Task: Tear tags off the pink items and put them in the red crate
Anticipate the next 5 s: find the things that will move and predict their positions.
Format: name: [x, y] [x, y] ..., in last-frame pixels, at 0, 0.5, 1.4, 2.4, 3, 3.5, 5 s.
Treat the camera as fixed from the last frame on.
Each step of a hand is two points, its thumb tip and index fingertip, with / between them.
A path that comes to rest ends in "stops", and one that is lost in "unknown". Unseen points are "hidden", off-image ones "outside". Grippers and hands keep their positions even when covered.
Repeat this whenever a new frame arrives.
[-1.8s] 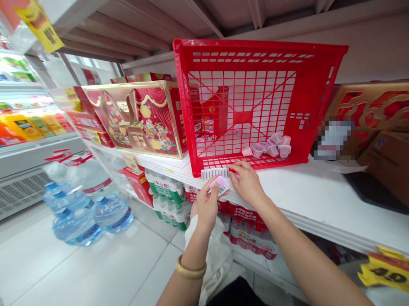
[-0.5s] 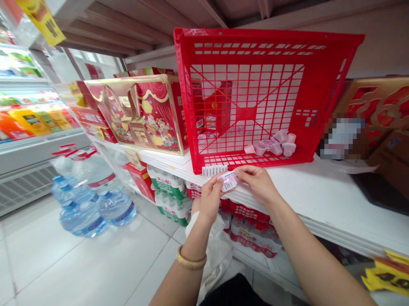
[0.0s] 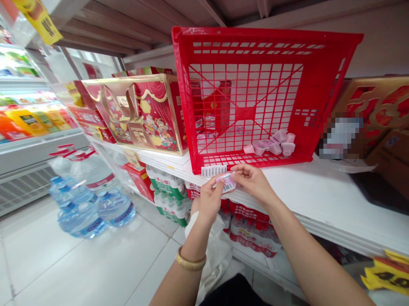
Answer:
small pink jelly cup: [227, 183] [232, 180] outside hidden hidden hidden hidden
small pink jelly cup: hidden hidden hidden hidden [236, 178] [215, 188] [229, 184]
white barcode tag: [224, 177] [232, 173] outside hidden hidden hidden hidden
left hand: [226, 179]/[228, 173] [230, 178]/[230, 170] outside [267, 149]/[262, 144] [240, 178]/[239, 168] [216, 186]/[218, 179] [228, 180]/[230, 174]
right hand: [229, 176]/[231, 173] [233, 176]/[237, 175] outside [283, 156]/[277, 154] [243, 173]/[246, 178] [226, 168]/[222, 168] [233, 173]/[236, 169]

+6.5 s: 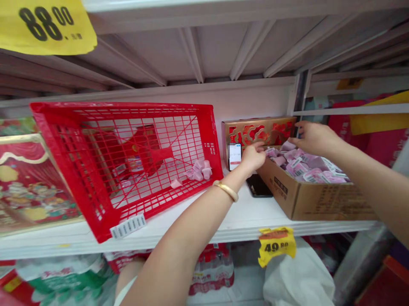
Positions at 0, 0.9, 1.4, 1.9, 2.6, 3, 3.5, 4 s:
small pink jelly cup: [176, 184] [157, 190] [142, 196] [130, 249] [128, 250] [135, 244] [136, 245] [138, 246]
white barcode tag: hidden hidden hidden hidden [141, 225] [138, 234] [133, 238] [139, 236]
left hand: [261, 157]/[265, 148] [184, 182]/[182, 179] [146, 195]/[146, 190] [122, 250]/[129, 235] [129, 251]/[128, 239] [138, 240]/[134, 234] [134, 241]/[137, 234] [134, 242]/[141, 233]
right hand: [286, 139]/[290, 132] [191, 194]/[188, 195] [178, 203]/[175, 205] [144, 221]/[142, 220] [145, 219]/[152, 218] [145, 226]/[150, 225] [137, 232]/[148, 230] [133, 242]/[145, 235]

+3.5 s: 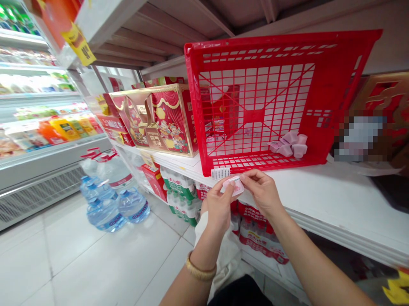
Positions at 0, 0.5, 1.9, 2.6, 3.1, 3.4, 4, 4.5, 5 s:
small pink jelly cup: [233, 186] [235, 188] outside hidden hidden hidden hidden hidden hidden
small pink jelly cup: hidden hidden hidden hidden hidden [263, 165] [218, 192] [216, 196] [215, 197]
white barcode tag: [233, 179] [237, 180] outside hidden hidden hidden hidden hidden hidden
right hand: [240, 176]/[243, 179] [236, 183]/[240, 182] outside [328, 153]/[322, 148] [297, 152]/[300, 140] [264, 171]/[260, 160] [231, 170]/[225, 166] [232, 171]/[230, 172] [236, 166]/[240, 167]

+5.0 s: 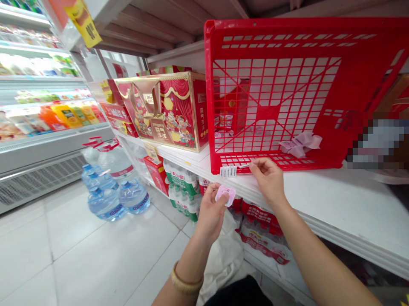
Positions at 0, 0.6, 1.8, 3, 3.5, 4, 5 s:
small pink jelly cup: [225, 196] [231, 185] [285, 189] hidden hidden hidden hidden
small pink jelly cup: hidden hidden hidden hidden hidden [262, 180] [235, 193]
white barcode tag: [245, 167] [234, 180] [294, 187] hidden hidden hidden hidden
left hand: [230, 192]/[222, 186] [235, 184]/[231, 176] [279, 190]/[275, 177] [318, 135]/[313, 122] [317, 150]/[316, 139] [273, 187]/[260, 173] [239, 199]/[231, 185]
right hand: [249, 164]/[252, 165] [239, 179]/[243, 180] [295, 191]/[302, 190] [389, 162]/[379, 158] [330, 172]/[323, 171] [275, 176]/[269, 175] [245, 172]/[245, 174]

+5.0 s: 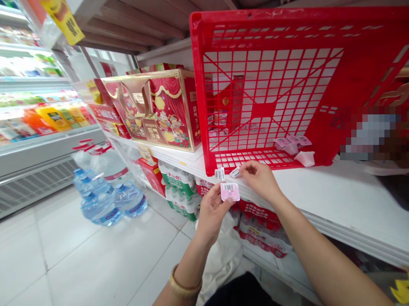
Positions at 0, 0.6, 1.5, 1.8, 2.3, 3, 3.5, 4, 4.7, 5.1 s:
small pink jelly cup: [230, 192] [237, 189] [247, 198] [250, 199] [254, 203] [277, 211] [368, 206] outside hidden hidden
small pink jelly cup: [305, 158] [305, 158] [305, 158] [305, 158] [305, 158] [305, 158] [305, 158] [305, 158] [310, 156] [322, 158]
white barcode tag: [234, 172] [251, 197] [267, 197] [265, 195] [258, 196] [282, 205] [385, 200] outside hidden hidden
white barcode tag: [236, 173] [255, 200] [279, 209] [277, 208] [269, 209] [293, 183] outside hidden outside [392, 178]
left hand: [234, 198]/[227, 184] [239, 193]/[234, 182] [252, 197]/[245, 189] [259, 200]/[251, 186] [258, 200]/[259, 190] [283, 208]/[280, 195] [384, 217]/[372, 195] outside [315, 149]/[312, 144] [325, 170]/[328, 157]
right hand: [240, 170]/[240, 172] [257, 191]/[259, 194] [275, 193]/[276, 198] [276, 193]/[276, 197] [269, 196]/[268, 200] [286, 208]/[295, 180] [396, 203]/outside unknown

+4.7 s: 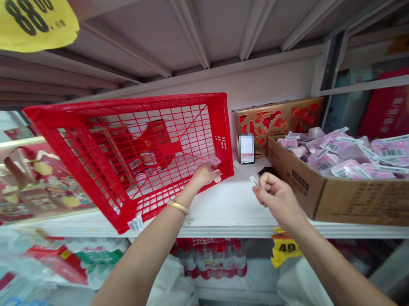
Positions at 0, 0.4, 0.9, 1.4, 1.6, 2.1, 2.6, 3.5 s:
small pink jelly cup: [217, 177] [219, 179] [207, 198] [209, 202] [211, 202] [212, 205] [213, 208] [212, 209]
white barcode tag: [254, 181] [234, 187] [229, 189] [220, 200] [219, 200] [217, 201] [216, 202] [212, 202]
left hand: [217, 172]/[216, 167] [221, 188]/[222, 176] [210, 200]/[207, 186] [214, 205]/[214, 193] [215, 207]/[215, 194] [217, 208]/[217, 197] [214, 204]/[218, 200] [216, 205]/[220, 201]
right hand: [251, 187]/[264, 192] [232, 193]/[237, 192] [225, 194]/[227, 188] [220, 202]/[225, 195] [220, 201]/[226, 197] [220, 201]/[224, 198] [218, 202]/[222, 199] [217, 202]/[221, 206]

